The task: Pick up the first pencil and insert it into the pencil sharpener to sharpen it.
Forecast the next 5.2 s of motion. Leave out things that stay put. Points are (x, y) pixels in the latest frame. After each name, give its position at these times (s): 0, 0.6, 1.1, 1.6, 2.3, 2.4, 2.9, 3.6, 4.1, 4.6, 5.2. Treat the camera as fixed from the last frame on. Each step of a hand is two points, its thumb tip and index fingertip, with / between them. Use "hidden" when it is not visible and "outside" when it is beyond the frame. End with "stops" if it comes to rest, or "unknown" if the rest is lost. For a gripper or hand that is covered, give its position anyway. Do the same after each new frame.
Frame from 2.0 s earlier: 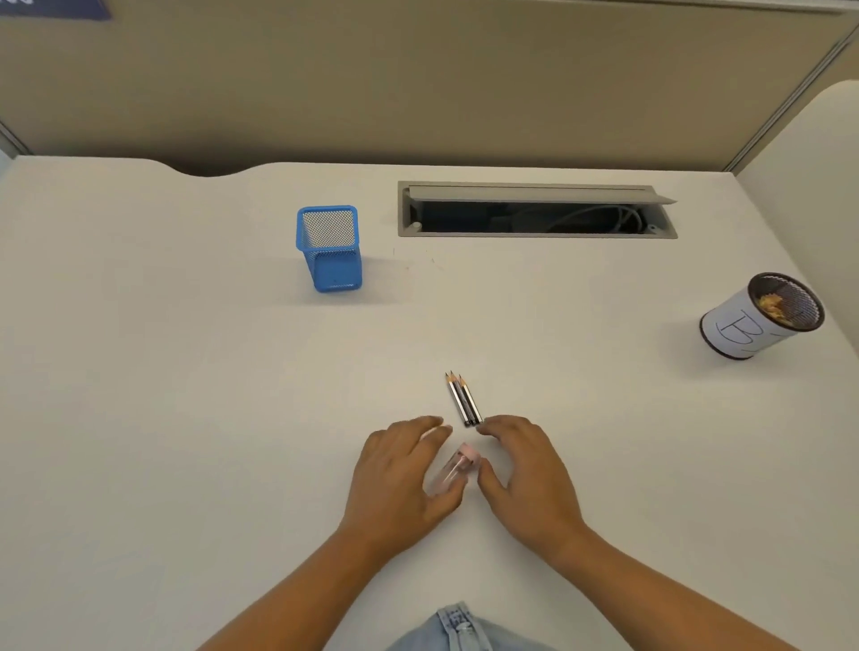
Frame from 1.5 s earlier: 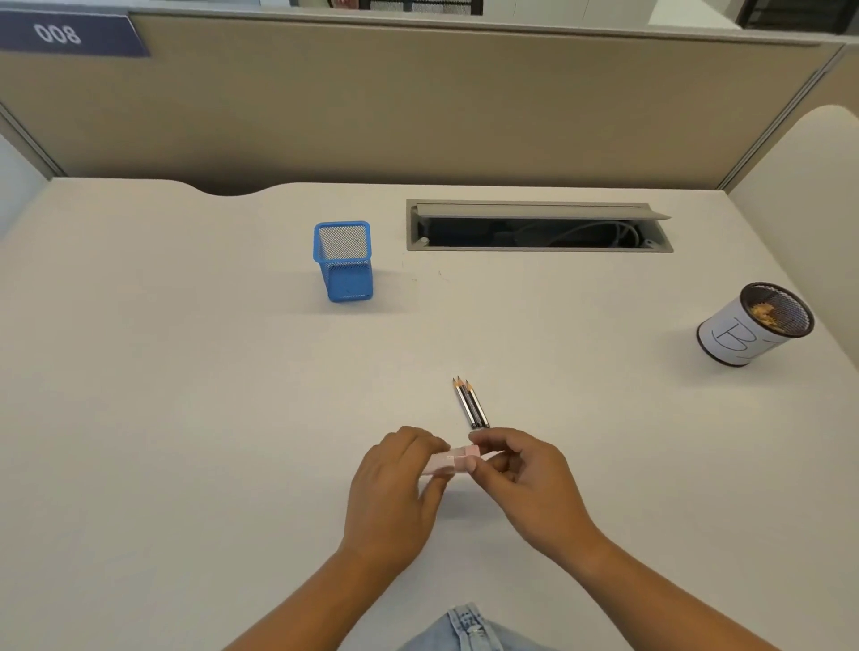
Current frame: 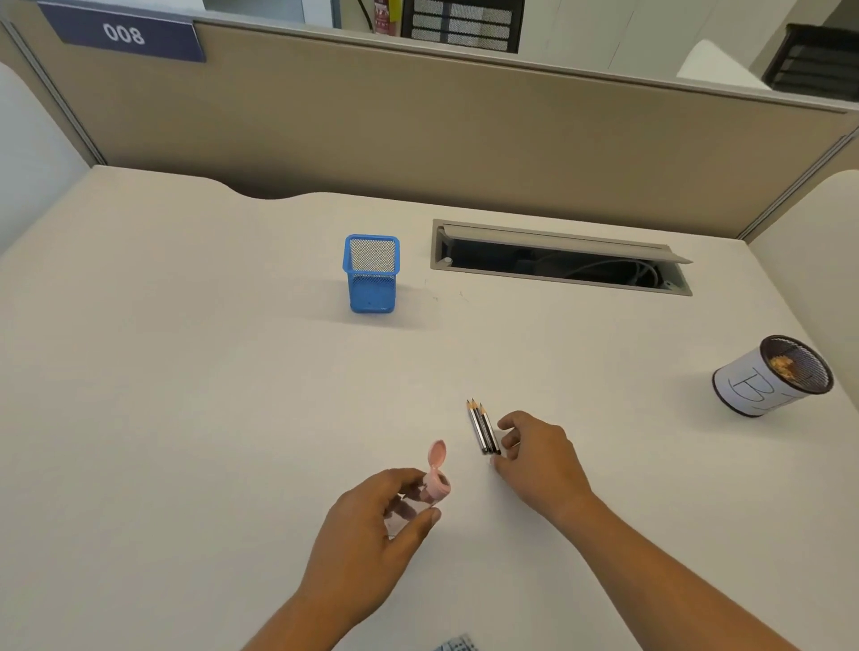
pink pencil sharpener: (429, 489) (438, 503) (425, 516) (430, 538) (439, 550) (443, 550) (456, 545) (466, 522) (470, 524) (465, 529) (469, 524)
short black and silver pencil: (490, 430) (494, 421) (527, 485) (512, 542) (506, 554) (505, 553) (489, 548) (494, 533) (497, 523) hidden hidden
left hand: (436, 509)/(434, 483) (449, 525)/(449, 501) (439, 533)/(441, 502) (441, 559)/(449, 523) (452, 575)/(461, 534) (456, 576)/(465, 532) (455, 559)/(464, 518) (464, 532)/(477, 493) (455, 526)/(467, 490) (477, 539)/(493, 505) (477, 536)/(498, 500)
right hand: (496, 457)/(496, 430) (515, 444)/(510, 426) (549, 512)/(547, 509) (536, 564)/(528, 566) (527, 559)/(518, 556) (516, 558)/(504, 545) (494, 526)/(509, 594) (495, 501)/(512, 559) (499, 499)/(531, 560) (508, 524)/(541, 561) (517, 512)/(542, 547)

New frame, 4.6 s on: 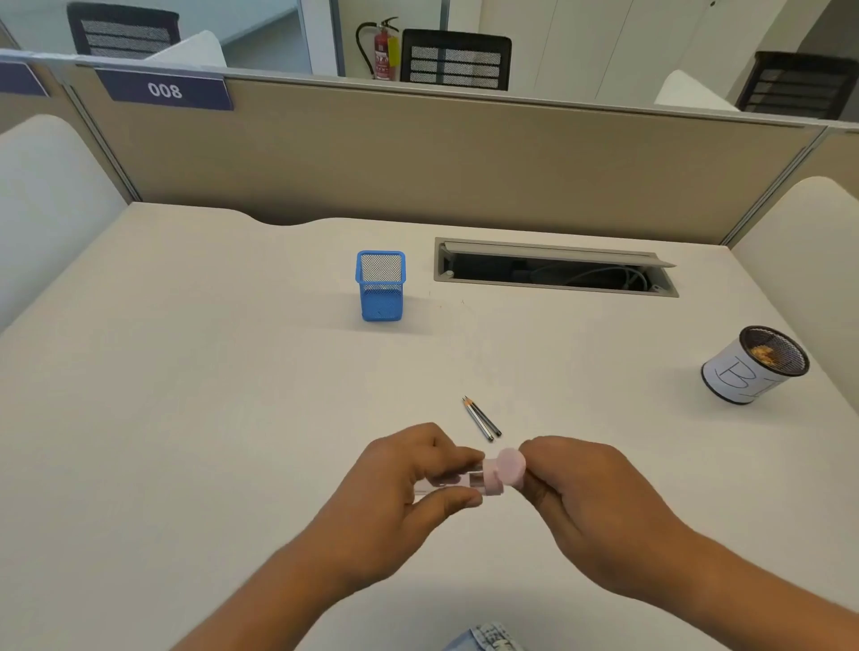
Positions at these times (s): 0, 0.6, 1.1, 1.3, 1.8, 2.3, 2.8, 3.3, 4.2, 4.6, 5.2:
pink pencil sharpener: (470, 479) (472, 471) (471, 468) (474, 472) (471, 466) (472, 473) (476, 475) (468, 469) (465, 459) (485, 473) (429, 444)
short black and silver pencil: hidden hidden (529, 458) hidden hidden hidden hidden hidden (512, 447) (513, 471) (514, 432)
left hand: (480, 482)/(492, 456) (479, 477)/(496, 449) (474, 475)/(490, 448) (478, 475)/(491, 443) (474, 475)/(488, 442) (477, 479)/(489, 444) (477, 484)/(490, 447) (480, 480)/(486, 449) (472, 465)/(482, 440) (472, 471)/(480, 454) (439, 450)/(452, 430)
right hand: (505, 470)/(536, 502) (512, 457)/(534, 488) (514, 463)/(516, 474) (510, 465)/(530, 499) (516, 465)/(515, 471) (505, 455)/(521, 490) (513, 460)/(548, 492) (505, 460)/(525, 494) (518, 448)/(528, 464) (516, 451)/(555, 491) (520, 420)/(533, 470)

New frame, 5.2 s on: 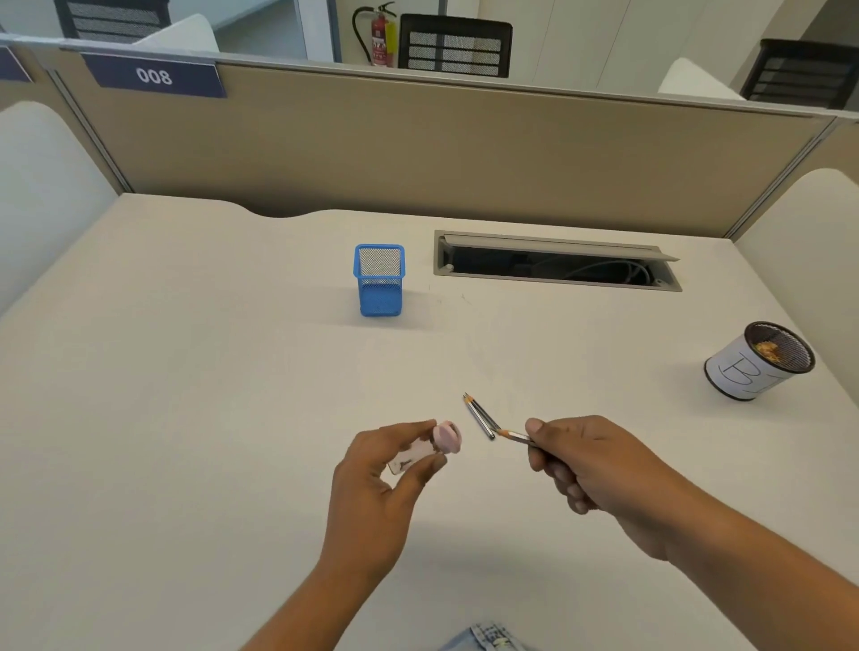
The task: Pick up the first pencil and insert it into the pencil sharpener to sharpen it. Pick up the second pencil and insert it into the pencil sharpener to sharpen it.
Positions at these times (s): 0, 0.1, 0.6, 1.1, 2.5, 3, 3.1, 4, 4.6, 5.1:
pink pencil sharpener: (431, 447) (435, 439) (433, 455) (428, 456) (417, 448) (422, 452) (424, 459) (437, 464) (458, 460) (472, 457)
short black and silver pencil: (521, 439) (513, 425) (513, 387) (503, 368) (505, 394) stops
short black and silver pencil: (485, 413) (485, 413) (485, 413) (485, 413) (487, 412) (494, 400) (495, 408) (490, 454) (492, 457) (497, 452)
left hand: (441, 453)/(455, 434) (439, 454)/(447, 433) (436, 465)/(439, 447) (430, 469)/(438, 445) (420, 464)/(428, 457) (428, 465)/(431, 443) (427, 470)/(432, 446) (443, 476)/(449, 448) (454, 467)/(473, 444) (468, 465)/(482, 439)
right hand: (524, 422)/(537, 474) (521, 422)/(521, 466) (522, 414)/(520, 413) (518, 410)/(514, 407) (504, 427)/(500, 416) (510, 425)/(505, 423) (505, 427)/(506, 436) (497, 461)/(483, 455) (496, 445)/(524, 489) (496, 435)/(531, 478)

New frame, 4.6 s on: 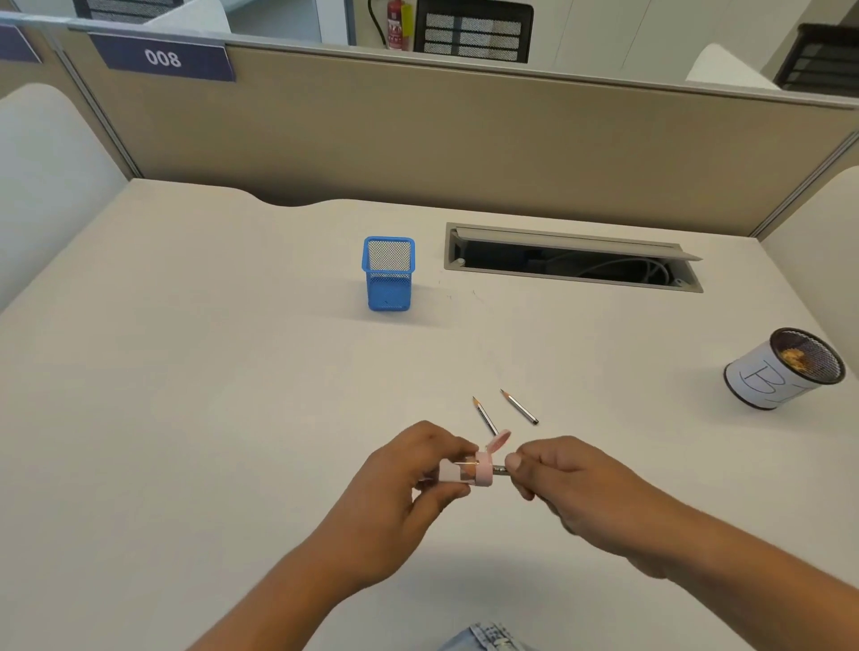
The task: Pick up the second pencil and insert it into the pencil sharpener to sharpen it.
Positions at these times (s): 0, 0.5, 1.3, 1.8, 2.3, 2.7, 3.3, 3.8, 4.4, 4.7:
pink pencil sharpener: (464, 470) (479, 469) (493, 475) (473, 454) (465, 461) (498, 467) (492, 447) (468, 449) (478, 453) (492, 468)
short black and silver pencil: (501, 470) (506, 466) hidden hidden (513, 456) hidden hidden hidden hidden hidden
left hand: (460, 476)/(481, 454) (475, 477)/(490, 450) (481, 480)/(488, 444) (474, 467)/(478, 428) (476, 476)/(479, 437) (480, 464)/(485, 447) (474, 452)/(478, 429) (482, 461)/(484, 423) (481, 464)/(480, 430) (475, 462)/(481, 446)
right hand: (504, 455)/(533, 504) (505, 445)/(540, 493) (495, 454)/(537, 505) (516, 439)/(541, 477) (516, 462)/(523, 465) (509, 468)/(544, 492) (510, 428)/(535, 474) (520, 440)/(530, 449) (516, 449)/(529, 462) (509, 460)/(541, 495)

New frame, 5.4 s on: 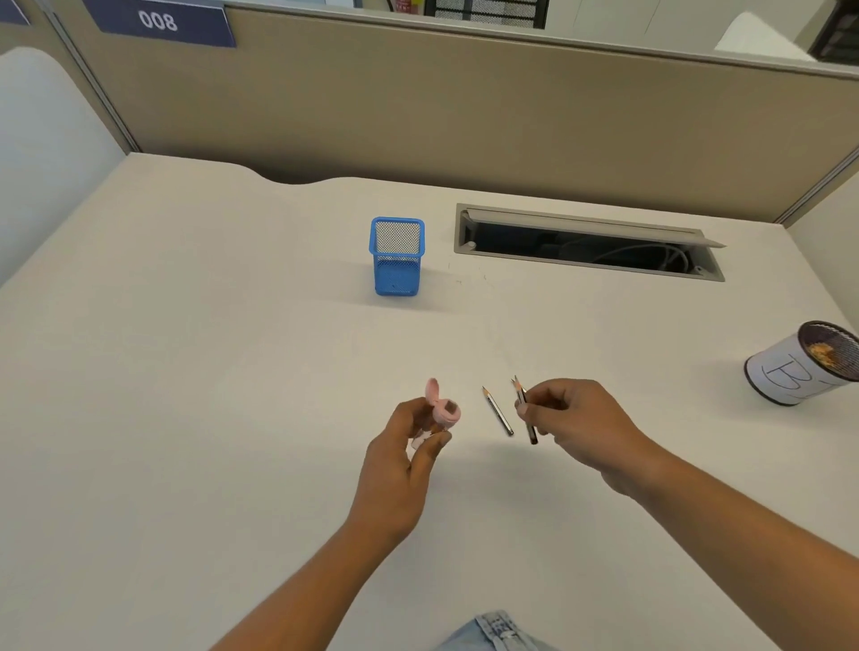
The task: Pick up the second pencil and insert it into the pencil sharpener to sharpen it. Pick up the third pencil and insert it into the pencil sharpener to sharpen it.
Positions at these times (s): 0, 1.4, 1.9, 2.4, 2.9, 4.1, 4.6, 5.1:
pink pencil sharpener: (439, 417) (417, 419) (428, 434) (443, 466) (458, 479) (498, 483) (497, 493) (474, 494)
short black and silver pencil: (525, 409) (507, 401) stops
short black and silver pencil: (498, 411) (495, 400) (487, 418) (537, 522) (532, 538) hidden hidden (532, 526)
left hand: (443, 430)/(447, 410) (420, 435)/(420, 407) (430, 447)/(438, 419) (450, 482)/(456, 448) (467, 496)/(475, 463) (482, 493)/(492, 471) (485, 501)/(493, 487) (495, 511)/(481, 488)
right hand: (517, 409)/(518, 417) (493, 416)/(509, 401) (510, 433)/(501, 429) (540, 474)/(520, 467) (531, 477)/(513, 468) (505, 466)/(531, 520) (522, 483)/(558, 520) (529, 495)/(558, 510)

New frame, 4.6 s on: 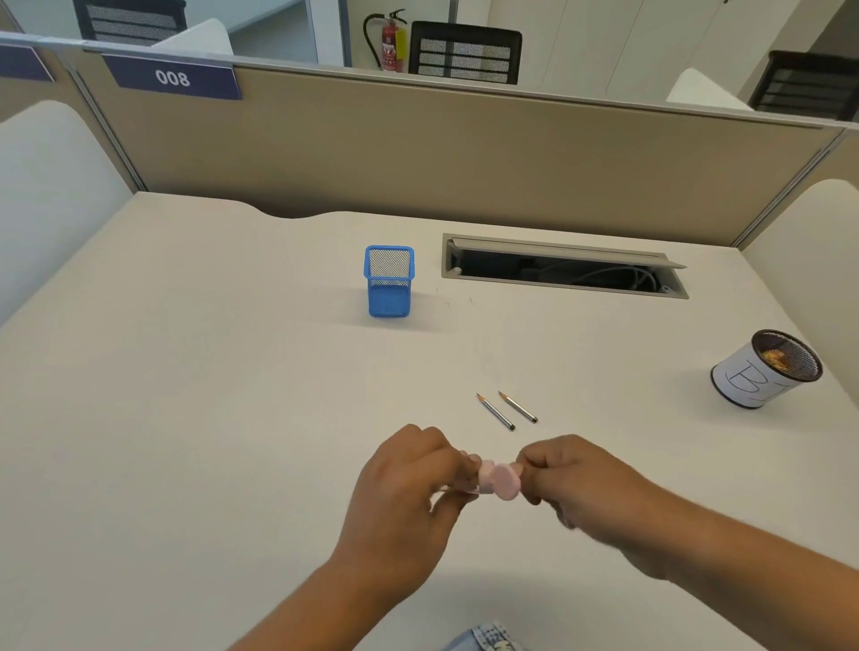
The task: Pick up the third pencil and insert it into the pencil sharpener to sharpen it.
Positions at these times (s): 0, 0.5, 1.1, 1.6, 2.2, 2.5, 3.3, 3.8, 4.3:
pink pencil sharpener: (485, 478) (464, 480) (469, 472) (491, 476) (492, 464) (491, 470) (442, 437) (451, 440) (453, 435)
short black and silver pencil: hidden (506, 477) (514, 462) hidden hidden hidden (505, 424) (494, 391) (510, 380)
left hand: (475, 487)/(481, 472) (484, 496)/(471, 474) (481, 489)/(469, 469) (479, 466)/(484, 477) (474, 450)/(478, 462) (458, 461)/(475, 458) (451, 451)/(443, 397) (454, 453)/(460, 410) (454, 449)/(462, 407)
right hand: (508, 471)/(540, 499) (513, 479)/(539, 492) (520, 466)/(527, 477) (514, 464)/(529, 513) (513, 444)/(538, 494) (506, 464)/(530, 490) (513, 419)/(503, 447) (459, 398)/(461, 399) (510, 381)/(495, 391)

